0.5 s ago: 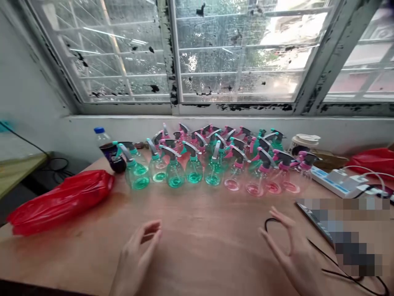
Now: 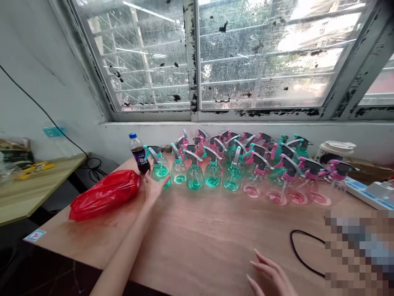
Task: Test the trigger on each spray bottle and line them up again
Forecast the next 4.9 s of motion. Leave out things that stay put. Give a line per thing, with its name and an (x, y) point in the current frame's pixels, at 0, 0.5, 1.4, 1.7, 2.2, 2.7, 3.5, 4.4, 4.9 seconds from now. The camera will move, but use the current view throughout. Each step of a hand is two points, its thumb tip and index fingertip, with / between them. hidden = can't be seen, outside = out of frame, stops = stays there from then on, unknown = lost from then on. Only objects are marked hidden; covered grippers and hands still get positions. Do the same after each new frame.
green spray bottle: (160, 170) (172, 192) (293, 218) (284, 205) (280, 208) (278, 209) (282, 205) stops
left hand: (168, 176)/(150, 171) (179, 195)/(161, 189) (275, 242)/(270, 211) (239, 207)/(242, 206) (239, 210)/(243, 204) stops

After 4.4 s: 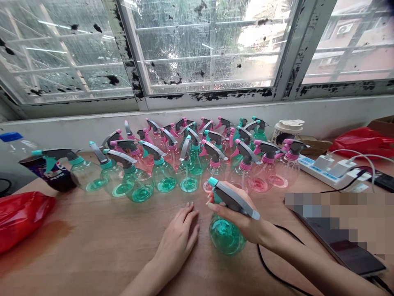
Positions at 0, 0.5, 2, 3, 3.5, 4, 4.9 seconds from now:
green spray bottle: (228, 227) (227, 226) (229, 227) (228, 227) (184, 238) (69, 248) (80, 208)
left hand: (195, 226)/(201, 214) (195, 226)/(200, 215) (196, 226)/(200, 214) (196, 228)/(201, 215) (197, 258)/(180, 217) (68, 262)/(52, 242) (51, 197)/(57, 193)
right hand: (211, 207)/(210, 202) (214, 209)/(205, 199) (212, 209)/(212, 203) (213, 207)/(209, 195) (162, 220)/(164, 204) (70, 259)/(94, 211) (45, 220)/(80, 186)

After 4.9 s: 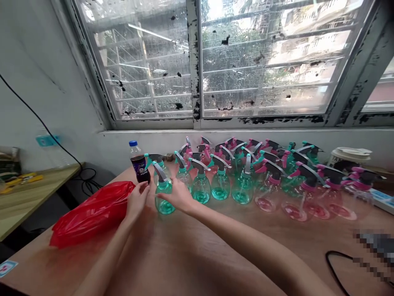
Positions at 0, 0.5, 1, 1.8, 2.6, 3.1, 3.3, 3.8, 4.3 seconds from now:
green spray bottle: (164, 194) (165, 194) (167, 193) (164, 187) (164, 180) stops
pale green spray bottle: (158, 168) (153, 170) (156, 173) (144, 193) (146, 199) (243, 248) (284, 258) (292, 236) (285, 232)
left hand: (148, 182)/(148, 180) (161, 173)/(152, 167) (163, 177)/(155, 168) (153, 194)/(134, 189) (156, 200)/(137, 191) (253, 276)/(243, 223) (297, 288)/(280, 226) (251, 220)/(251, 214) (243, 218)/(246, 217)
right hand: (156, 196)/(168, 178) (156, 195)/(168, 182) (158, 192)/(172, 181) (158, 187)/(169, 176) (161, 184)/(171, 169) (237, 224)/(225, 200) (275, 222)/(260, 206) (282, 210)/(273, 202) (275, 210)/(271, 206)

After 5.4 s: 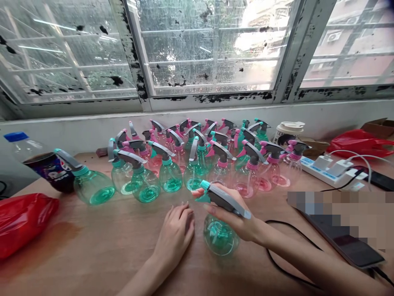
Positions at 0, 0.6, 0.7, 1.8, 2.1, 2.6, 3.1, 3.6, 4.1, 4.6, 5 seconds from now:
green spray bottle: (93, 184) (93, 184) (93, 184) (93, 184) (93, 184) (93, 184) (93, 184) (93, 184) (95, 186) (63, 200) (55, 201)
pale green spray bottle: (221, 229) (221, 230) (222, 230) (222, 229) (222, 229) (222, 229) (225, 230) (228, 229) (153, 246) (95, 199) (97, 186)
left hand: (190, 221)/(195, 214) (190, 221)/(194, 213) (190, 221)/(194, 213) (190, 221)/(194, 214) (190, 221)/(194, 214) (190, 221)/(195, 213) (190, 224)/(195, 214) (126, 216)/(128, 214) (100, 190)/(77, 181) (66, 202)/(38, 194) (53, 206)/(20, 196)
right hand: (206, 208)/(198, 199) (206, 210)/(205, 208) (206, 209)/(205, 209) (208, 212)/(199, 209) (207, 213)/(194, 199) (207, 212)/(203, 208) (207, 223)/(198, 199) (224, 230)/(221, 203) (127, 262)/(135, 236) (55, 204)/(78, 192) (70, 189)/(91, 173)

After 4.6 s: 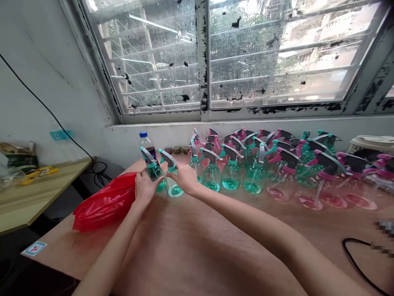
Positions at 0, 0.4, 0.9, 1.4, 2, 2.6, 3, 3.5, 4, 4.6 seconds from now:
pale green spray bottle: (174, 178) (174, 170) stops
pale green spray bottle: (196, 167) (196, 167) (196, 167) (196, 167) (196, 167) (196, 167) (196, 167) (196, 166) (200, 178) (276, 236)
left hand: (162, 176)/(147, 167) (162, 175)/(147, 165) (209, 181)/(196, 164) (217, 178)/(201, 169) (223, 176)/(208, 169) (225, 177)/(210, 169) (208, 172)/(200, 166) (202, 168)/(188, 157) (210, 177)/(193, 172) (285, 253)/(261, 220)
right hand: (165, 174)/(172, 170) (170, 166)/(178, 158) (255, 195)/(257, 198) (348, 196)/(368, 191) (330, 195)/(369, 173) (313, 207)/(314, 185) (258, 208)/(247, 198) (236, 203)/(232, 190) (227, 198)/(227, 178) (266, 213)/(254, 202)

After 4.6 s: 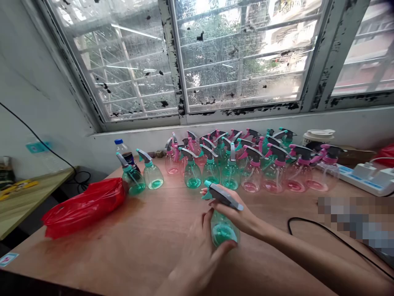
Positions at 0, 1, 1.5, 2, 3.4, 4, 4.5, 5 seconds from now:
green spray bottle: (134, 178) (134, 178) (134, 179) hidden (154, 168) stops
pale green spray bottle: (225, 224) (235, 226) (236, 228) (234, 225) (244, 209) stops
left hand: (229, 237)/(217, 212) (161, 171)/(147, 168) (138, 176)/(122, 171) unknown
right hand: (211, 205)/(203, 196) (230, 210)/(216, 197) (230, 209)/(217, 198) (229, 209)/(216, 194) (233, 193)/(225, 186) (232, 190)/(231, 190) (233, 191)/(226, 187) (233, 190)/(234, 192)

